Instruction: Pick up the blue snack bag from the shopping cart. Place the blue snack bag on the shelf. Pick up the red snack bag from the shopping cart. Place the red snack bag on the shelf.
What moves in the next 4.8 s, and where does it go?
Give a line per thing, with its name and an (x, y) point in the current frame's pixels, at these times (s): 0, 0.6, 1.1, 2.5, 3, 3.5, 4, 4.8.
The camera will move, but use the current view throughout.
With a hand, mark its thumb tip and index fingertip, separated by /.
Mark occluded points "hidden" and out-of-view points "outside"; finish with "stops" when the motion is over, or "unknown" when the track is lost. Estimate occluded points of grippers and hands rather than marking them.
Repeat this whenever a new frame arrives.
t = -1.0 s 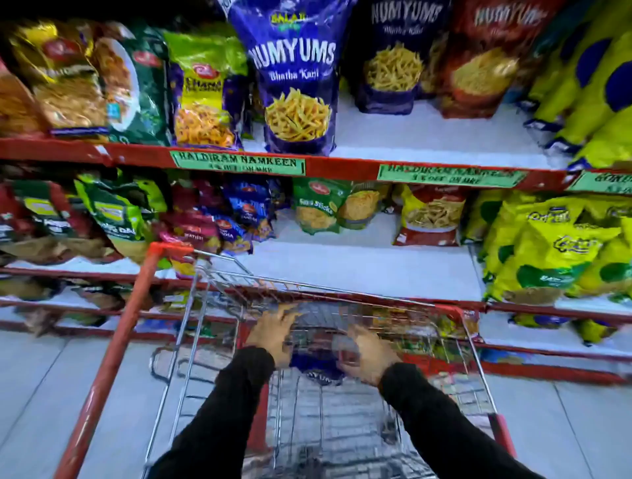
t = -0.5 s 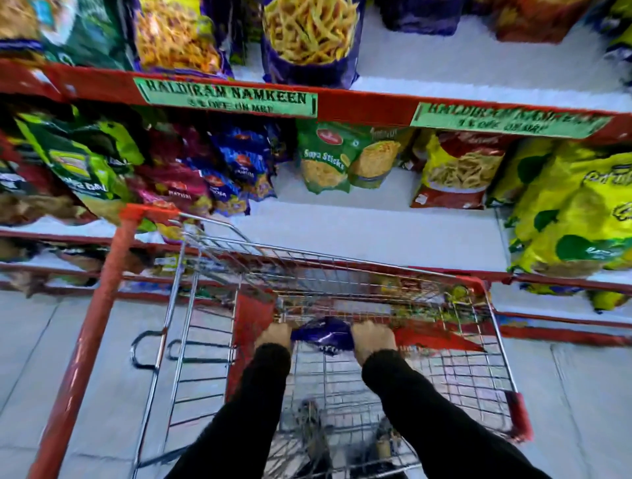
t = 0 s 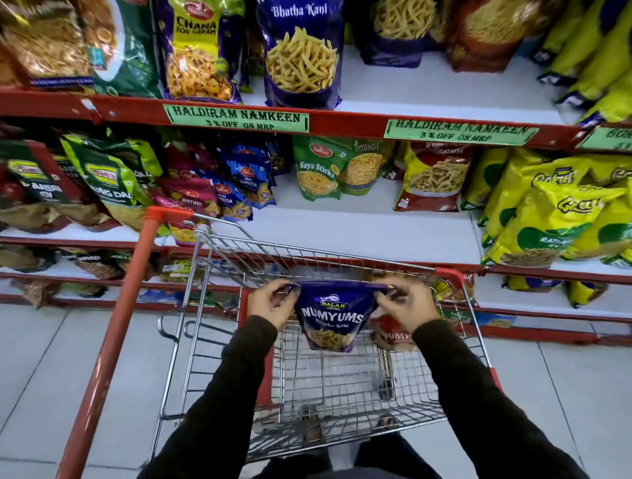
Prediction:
blue Numyums snack bag: (334, 315) (439, 131) (465, 15) (432, 9) (424, 44) stops
red Numyums snack bag: (394, 334) (394, 334) (394, 334) (394, 334) (394, 334) (412, 327) (448, 309) outside
left hand: (296, 295)/(295, 288) (376, 49)/(371, 53) outside (375, 41)/(361, 47) (377, 216)/(389, 201) (372, 327)/(369, 316) (401, 286)/(398, 282) outside
right hand: (377, 299)/(371, 290) (532, 44)/(532, 44) outside (478, 54)/(461, 58) (464, 242)/(451, 229) (450, 329)/(449, 330) (489, 296)/(490, 298) outside

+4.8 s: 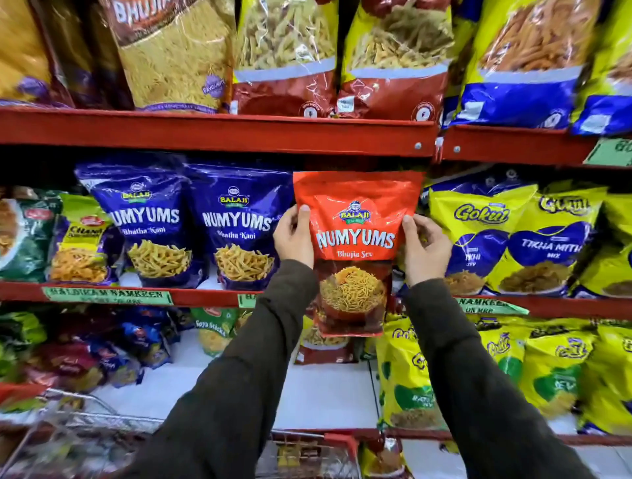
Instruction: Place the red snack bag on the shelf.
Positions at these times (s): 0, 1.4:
red Numyums snack bag: (354, 251) (346, 222)
left hand: (304, 209)/(307, 212) (302, 234)/(310, 241)
right hand: (408, 219)/(405, 217) (377, 232)/(363, 238)

